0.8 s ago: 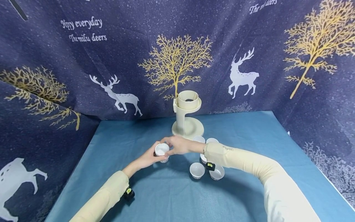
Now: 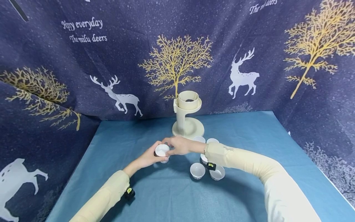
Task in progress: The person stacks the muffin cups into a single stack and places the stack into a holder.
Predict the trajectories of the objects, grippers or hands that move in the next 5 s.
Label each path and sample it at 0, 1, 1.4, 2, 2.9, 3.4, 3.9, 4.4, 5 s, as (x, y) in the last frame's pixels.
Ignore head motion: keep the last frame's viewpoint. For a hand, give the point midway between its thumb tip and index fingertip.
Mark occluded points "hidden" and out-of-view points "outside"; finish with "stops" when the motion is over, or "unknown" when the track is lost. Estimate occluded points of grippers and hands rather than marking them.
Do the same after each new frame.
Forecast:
right hand: (162, 149) (168, 151) (171, 152) (175, 155) (188, 167) (193, 170) (195, 172) stops

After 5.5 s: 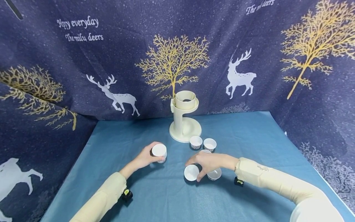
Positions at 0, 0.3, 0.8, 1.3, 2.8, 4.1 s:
white paper muffin cup: (191, 173) (190, 173) (187, 170) (185, 161) (179, 150) (172, 148)
right hand: (190, 175) (189, 175) (185, 173) (183, 163) (177, 151) (169, 148)

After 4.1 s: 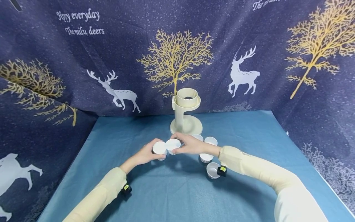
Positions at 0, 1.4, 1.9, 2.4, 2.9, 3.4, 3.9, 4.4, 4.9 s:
white paper muffin cup: (173, 146) (161, 145) (159, 145) stops
right hand: (170, 147) (159, 144) (156, 145) (157, 146) (158, 148) (158, 148) (165, 144) (175, 142) (194, 145)

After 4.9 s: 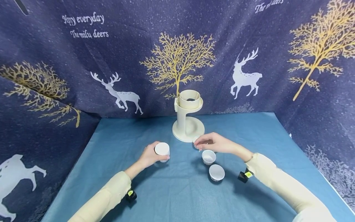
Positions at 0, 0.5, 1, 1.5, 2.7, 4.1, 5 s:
white paper muffin cup: (216, 173) (216, 173) (216, 173) (216, 173) (215, 175) (212, 170) (205, 167)
right hand: (196, 147) (212, 154) (224, 167) (224, 174) (215, 175) (212, 170) (204, 167)

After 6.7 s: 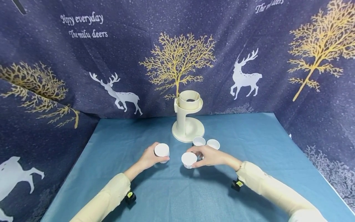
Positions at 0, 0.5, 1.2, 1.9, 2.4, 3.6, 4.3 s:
white paper muffin cup: (189, 160) (186, 157) (182, 153) (177, 149) (174, 146) (161, 147) (161, 150)
right hand: (188, 161) (185, 159) (181, 155) (176, 150) (173, 147) (159, 146) (161, 152)

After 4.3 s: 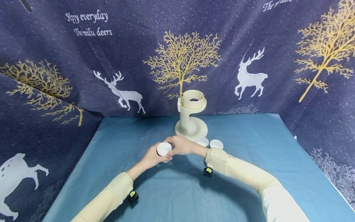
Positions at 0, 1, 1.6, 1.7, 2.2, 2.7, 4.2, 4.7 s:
right hand: (163, 151) (175, 144) (185, 143) (188, 143) (199, 144) (209, 150) (214, 158) (211, 159)

